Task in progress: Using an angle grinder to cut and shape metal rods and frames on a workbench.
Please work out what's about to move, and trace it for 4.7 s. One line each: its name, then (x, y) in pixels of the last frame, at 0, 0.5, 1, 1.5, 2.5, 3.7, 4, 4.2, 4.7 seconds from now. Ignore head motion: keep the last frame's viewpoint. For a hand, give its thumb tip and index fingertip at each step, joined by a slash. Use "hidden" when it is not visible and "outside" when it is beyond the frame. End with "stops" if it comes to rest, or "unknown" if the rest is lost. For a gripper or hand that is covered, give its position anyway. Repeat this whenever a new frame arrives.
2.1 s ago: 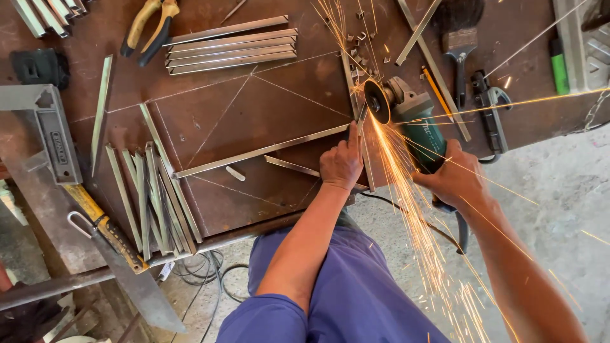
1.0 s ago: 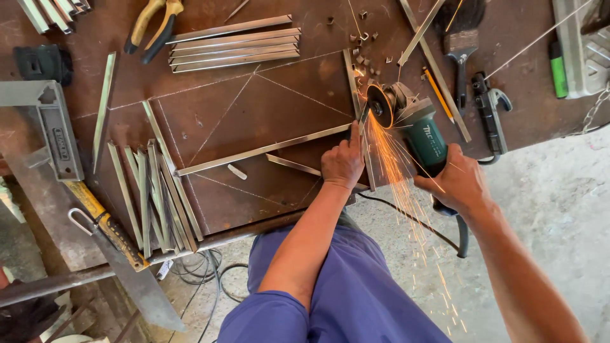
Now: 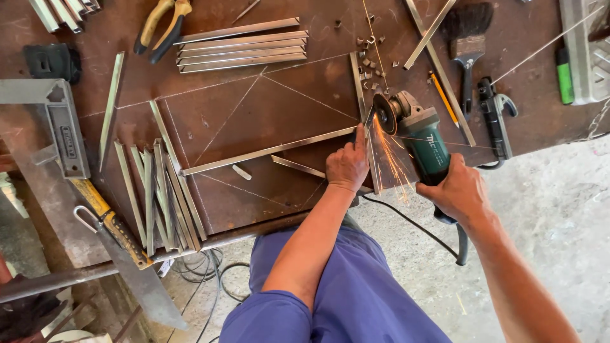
green angle grinder: (426, 146) (423, 140) (423, 138) (423, 142) (423, 144) (423, 147) (416, 149) (418, 154) (432, 165)
short metal rod: (365, 131) (365, 131) (365, 129) (365, 130) (363, 127) (368, 131) (366, 126) (365, 126) (337, 133)
left hand: (365, 142)/(362, 123) (366, 142)/(364, 125) (366, 141)/(363, 124) (365, 142)/(363, 123) (366, 139)/(363, 122) (361, 138)/(359, 117) (359, 138)/(356, 116) (359, 138)/(357, 116) (326, 100)/(315, 93)
right hand: (415, 184)/(448, 170) (413, 179)/(445, 165) (414, 177)/(447, 163) (410, 181)/(445, 168) (415, 180)/(444, 166) (412, 190)/(434, 167) (403, 189)/(425, 173) (400, 193)/(422, 178) (416, 204)/(437, 192)

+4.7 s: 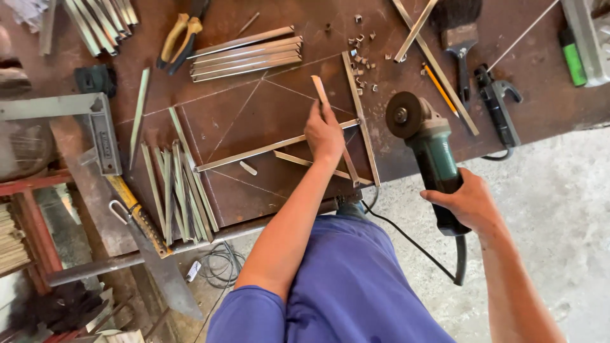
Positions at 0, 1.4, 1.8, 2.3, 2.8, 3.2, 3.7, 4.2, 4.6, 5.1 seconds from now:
green angle grinder: (434, 158) (447, 159) (441, 160) (440, 164) (437, 164) (438, 163) (439, 154) (439, 157) (438, 159) (438, 162)
short metal rod: (335, 130) (169, 133) (150, 173) stops
short metal rod: (248, 71) (248, 71) (248, 71) (248, 71) (252, 82) (274, 91) (329, 134) (330, 134) (329, 134) (329, 128)
left hand: (327, 105)/(319, 101) (171, 135)/(168, 129) (239, 145)/(232, 136) (258, 75)/(254, 63) (261, 85)/(263, 63) (272, 99)/(283, 81) (349, 136)/(347, 122) (342, 135)/(353, 129) (354, 145)/(350, 126) (357, 137)/(356, 115)
right hand: (420, 196)/(443, 186) (453, 188)/(438, 179) (448, 190)/(433, 181) (445, 196)/(434, 190) (443, 198)/(431, 186) (444, 195)/(432, 185) (439, 187)/(437, 176) (441, 189)/(438, 178) (439, 190)/(438, 178) (436, 194)/(439, 181)

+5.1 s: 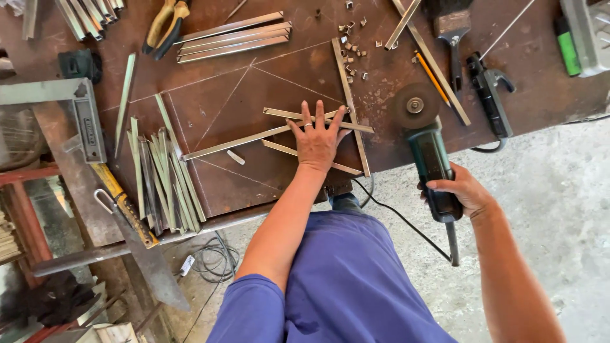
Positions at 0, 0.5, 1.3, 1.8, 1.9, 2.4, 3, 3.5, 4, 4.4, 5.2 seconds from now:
green angle grinder: (429, 153) (443, 155) (441, 162) (439, 160) (440, 159) (438, 158) (438, 158) (438, 158) (437, 157) (437, 160) (433, 161)
left hand: (348, 130)/(345, 107) (350, 132)/(337, 110) (354, 126)/(341, 101) (359, 131)/(330, 104) (360, 131)/(331, 104) (360, 131)/(334, 103) stops
right hand: (427, 186)/(430, 173) (436, 195)/(457, 160) (435, 201)/(457, 165) (443, 200)/(459, 164) (445, 198)/(462, 163) (443, 195)/(456, 162) (444, 195)/(456, 166) (443, 195)/(457, 161) (438, 196)/(457, 167) (440, 201)/(456, 171) (426, 196)/(454, 174)

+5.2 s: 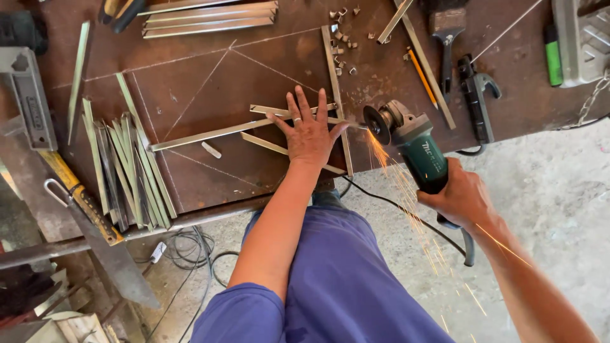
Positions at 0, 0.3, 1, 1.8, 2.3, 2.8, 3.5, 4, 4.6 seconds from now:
right hand: (411, 194)/(440, 171) (410, 195)/(440, 172) (413, 198)/(443, 175) (413, 199)/(443, 176) (410, 192)/(440, 170) (410, 195)/(440, 172) (410, 201)/(441, 179) (413, 204)/(443, 183) (412, 206)/(444, 185)

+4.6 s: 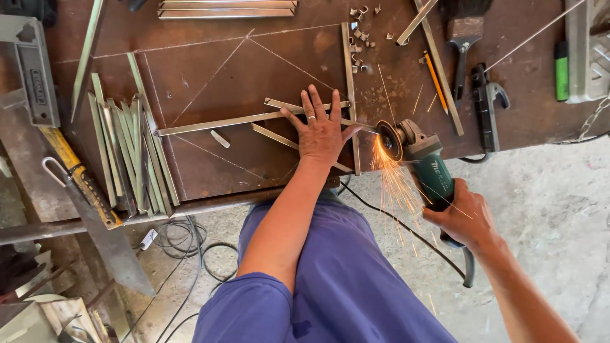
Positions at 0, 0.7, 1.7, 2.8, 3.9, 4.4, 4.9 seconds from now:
green angle grinder: (430, 174) (428, 166) (432, 172) (432, 168) (431, 167) (435, 163) (451, 170)
short metal rod: (321, 116) (321, 117) (321, 115) (322, 116) (321, 114) (313, 113) (322, 100)
left hand: (359, 127)/(336, 89) (360, 127)/(335, 91) (360, 126)/(336, 90) (361, 126)/(336, 90) (360, 124)/(335, 89) (353, 126)/(329, 87) (325, 106)/(334, 100)
right hand: (416, 211)/(447, 193) (416, 202)/(447, 182) (418, 208)/(452, 188) (412, 207)/(448, 186) (417, 204)/(451, 184) (421, 200)/(448, 181) (431, 204)/(456, 191)

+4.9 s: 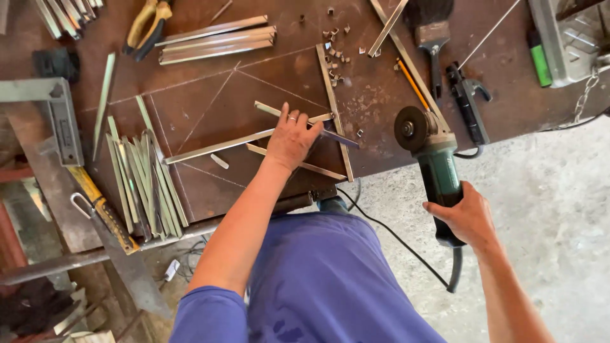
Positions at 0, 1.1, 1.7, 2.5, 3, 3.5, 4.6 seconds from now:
green angle grinder: (437, 173) (396, 142) (394, 143) (390, 128) (406, 140) (390, 130) (400, 146)
short metal rod: (307, 125) (324, 152) (325, 163) (318, 163) (321, 157) (317, 165) (300, 144)
left hand: (311, 130)/(318, 123) (328, 142)/(332, 155) (328, 143)/(335, 158) (320, 139)/(330, 155) (321, 142)/(327, 159) (320, 142)/(327, 159) (310, 141)/(302, 139)
right hand: (423, 208)/(448, 194) (390, 178)/(418, 156) (400, 177)/(424, 147) (404, 160)/(422, 124) (424, 174)/(439, 135) (411, 160)/(421, 124) (391, 186)/(411, 152)

